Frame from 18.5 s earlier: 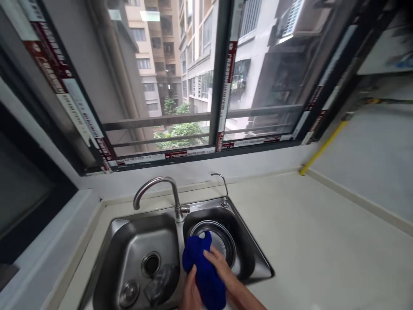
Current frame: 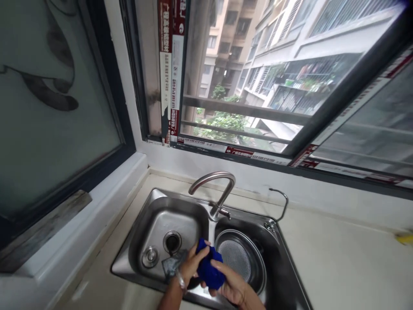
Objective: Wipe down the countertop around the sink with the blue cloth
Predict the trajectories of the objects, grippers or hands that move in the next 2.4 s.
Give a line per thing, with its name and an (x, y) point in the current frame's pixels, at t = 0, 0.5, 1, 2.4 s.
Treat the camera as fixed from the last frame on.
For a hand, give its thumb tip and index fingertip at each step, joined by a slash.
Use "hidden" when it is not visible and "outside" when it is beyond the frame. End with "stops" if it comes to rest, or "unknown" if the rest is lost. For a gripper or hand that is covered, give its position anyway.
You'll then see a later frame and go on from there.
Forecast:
blue cloth: (210, 266) (200, 265) (197, 243) (269, 291)
right hand: (213, 259)/(201, 259) (214, 253)/(188, 258) (189, 253)/(191, 246) outside/(275, 281)

